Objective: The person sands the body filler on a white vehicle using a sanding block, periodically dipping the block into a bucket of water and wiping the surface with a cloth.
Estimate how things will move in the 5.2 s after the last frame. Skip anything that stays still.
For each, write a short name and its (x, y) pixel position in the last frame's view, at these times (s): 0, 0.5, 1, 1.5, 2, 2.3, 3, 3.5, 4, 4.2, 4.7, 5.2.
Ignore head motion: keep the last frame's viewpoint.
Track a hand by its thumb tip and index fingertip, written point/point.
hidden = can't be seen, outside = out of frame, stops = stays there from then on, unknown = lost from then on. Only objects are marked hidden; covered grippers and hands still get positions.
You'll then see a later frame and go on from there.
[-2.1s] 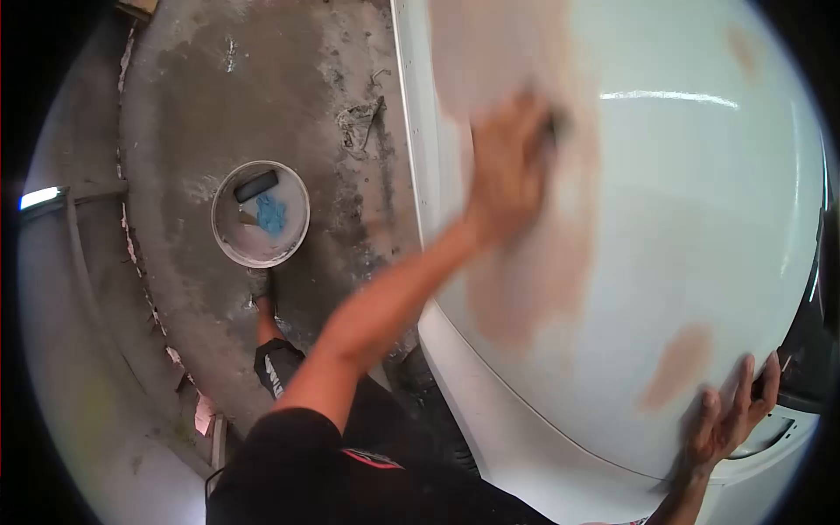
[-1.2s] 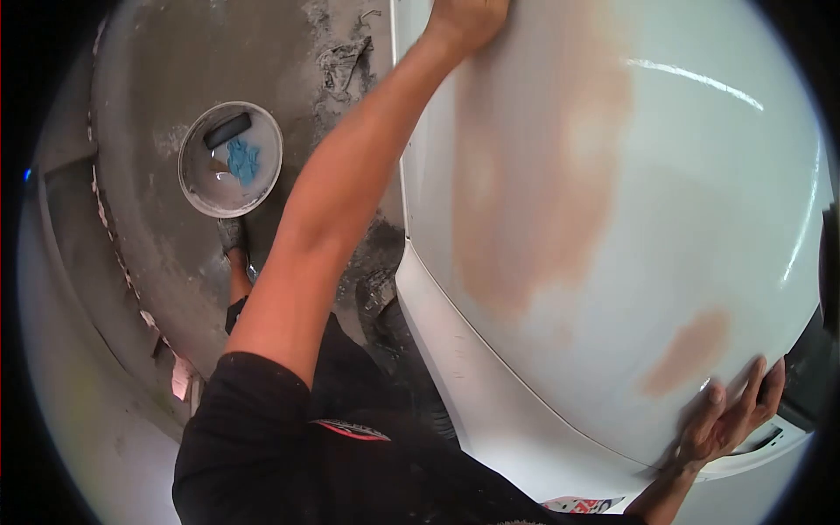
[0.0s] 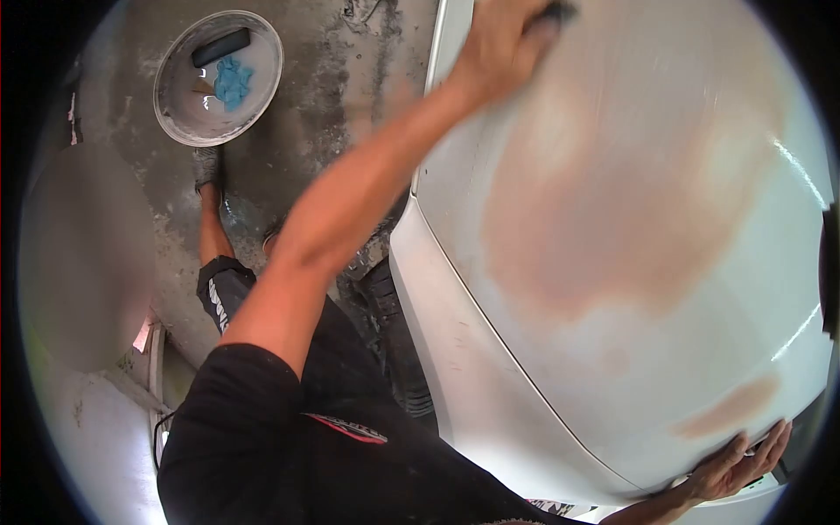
dark sanding block: (549, 18) outside (591, 10) (647, 36) (705, 75) (635, 280) (692, 66) (618, 28) (692, 75) hidden hidden hidden
left hand: (555, 38)/(561, 3) outside outside (535, 3)/outside (698, 86)/(715, 55) (613, 282)/(653, 294) (670, 78)/(699, 50) (612, 30)/(628, 2) (674, 75)/(711, 48) unknown
right hand: (751, 439)/(783, 421) (751, 435)/(781, 416) (749, 429)/(781, 407) (754, 426)/(782, 410) (745, 435)/(776, 416) (740, 433)/(772, 414) stops

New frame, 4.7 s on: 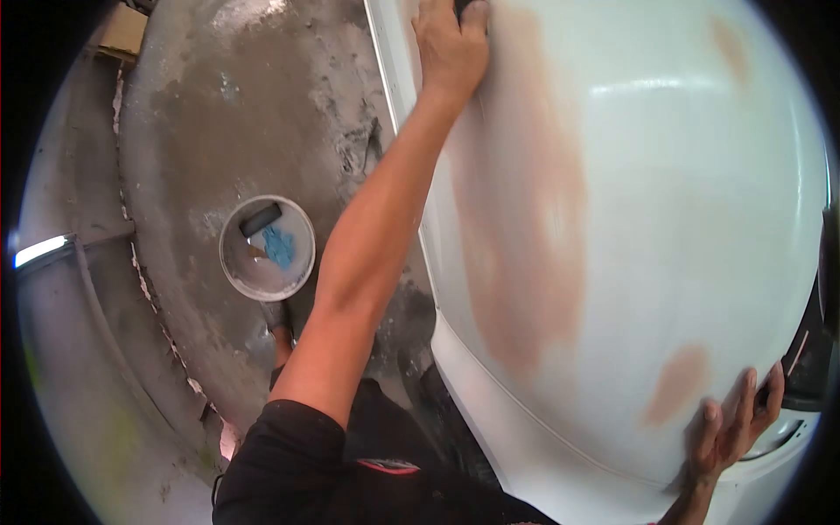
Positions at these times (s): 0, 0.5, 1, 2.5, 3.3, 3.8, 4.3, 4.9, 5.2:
dark sanding block: (465, 8) (466, 28) outside (458, 13) (288, 312) (244, 305) (270, 302) (302, 291) (367, 250)
left hand: (480, 8)/outside (480, 17)/outside (464, 7)/outside (468, 15)/outside (286, 301)/(281, 288) (243, 294)/(241, 286) (265, 288)/(255, 277) (304, 294)/(308, 289) (298, 293)/(313, 285)
right hand: (724, 403)/(751, 367) (722, 402)/(754, 366) (723, 401)/(753, 366) (715, 404)/(746, 371) (548, 169)/(575, 69) (466, 308)/(451, 247) (275, 307)/(284, 275) (304, 301)/(298, 267) (362, 271)/(344, 252)

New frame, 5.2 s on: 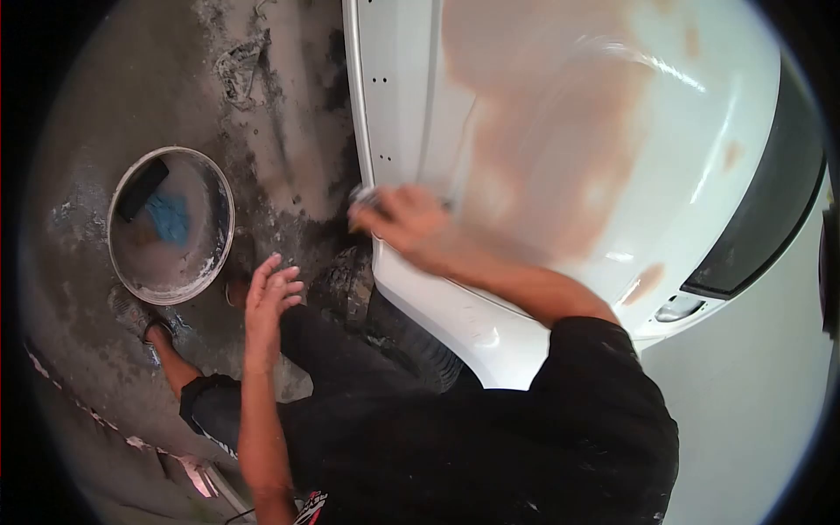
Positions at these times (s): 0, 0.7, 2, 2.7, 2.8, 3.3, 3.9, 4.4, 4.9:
dark sanding block: (394, 203) (490, 148) (518, 21) (564, 197) (575, 176) (563, 205) (546, 49) (503, 40) (481, 16)
left hand: (277, 278)/(281, 258) (204, 277)/(205, 263) (191, 273)/(192, 259) (193, 273)/(194, 259) (188, 273)/(190, 259) stops
right hand: (387, 228)/(361, 210) (476, 164)/(458, 142) (506, 39)/(479, 12) (551, 210)/(532, 192) (565, 191)/(545, 170) (559, 217)/(531, 200) (534, 65)/(507, 42) (494, 54)/(463, 36) (468, 25)/(447, 9)

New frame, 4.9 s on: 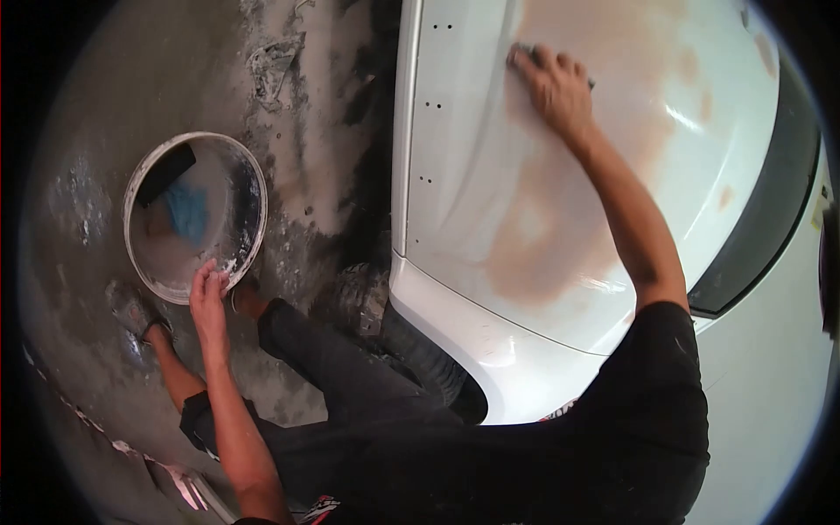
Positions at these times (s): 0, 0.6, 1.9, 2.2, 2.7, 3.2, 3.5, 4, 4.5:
dark sanding block: (547, 68) (548, 110) (622, 84) (624, 102) (633, 91) (258, 219) (205, 273) (151, 218) (168, 261)
blue cloth: (186, 210) (186, 210) (186, 210) (186, 210) (186, 210) (186, 210) (186, 210) (186, 213) (219, 220)
left hand: (211, 274)/(213, 260) (212, 277)/(213, 263) (211, 270)/(211, 257) (205, 265)/(206, 252) (208, 267)/(209, 254) (242, 259)/(240, 237) (181, 257)/(188, 249) (167, 207)/(141, 215) (170, 240)/(162, 251)
right hand: (535, 74)/(519, 56) (539, 113)/(519, 90) (610, 91)/(595, 65) (616, 118)/(596, 89) (627, 103)/(608, 77) (269, 246)/(256, 194) (221, 291)/(214, 246) (182, 208)/(184, 194) (238, 233)/(244, 235)

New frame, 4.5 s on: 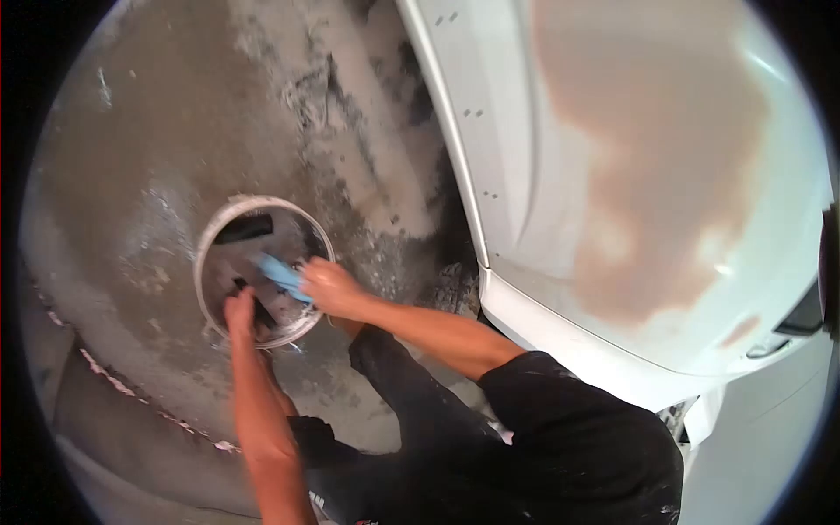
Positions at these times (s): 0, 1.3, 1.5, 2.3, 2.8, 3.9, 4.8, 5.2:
dark sanding block: (253, 304) (331, 514) outside outside outside (538, 365) (664, 308) (736, 194)
blue cloth: (283, 277) (675, 18) (673, 220) (573, 328) (529, 392) (808, 349) (823, 271) (823, 251)
left hand: (250, 289)/(246, 296) (316, 513)/(300, 503) outside/(321, 523) outside outside (569, 343)/(557, 318) (657, 311)/(682, 317) (725, 207)/(746, 190)
right hand: (303, 288)/(309, 287) (651, 27)/(636, 4) (642, 253)/(642, 235) (557, 354)/(555, 342) (540, 395)/(533, 386) (806, 335)/(822, 335) unknown

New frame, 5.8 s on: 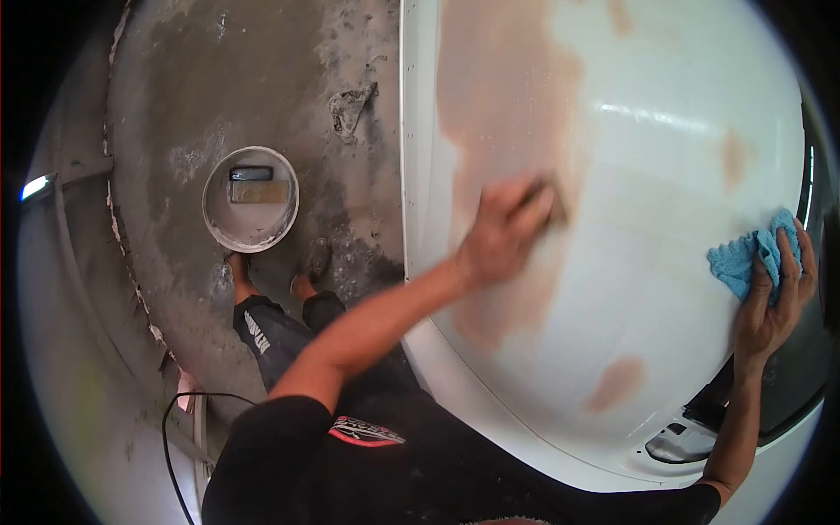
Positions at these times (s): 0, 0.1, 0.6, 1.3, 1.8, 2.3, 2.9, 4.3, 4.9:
dark sanding block: (541, 207) (519, 251) (521, 221) (481, 82) (459, 96) (456, 119) (442, 83) (444, 154) (525, 11)
left hand: (544, 227)/(554, 200) (524, 263)/(534, 245) (525, 227)/(533, 197) (488, 97)/(485, 70) (468, 103)/(459, 80) (465, 125)/(462, 104) (450, 92)/(442, 71) (451, 165)/(443, 139) (529, 39)/(531, 11)

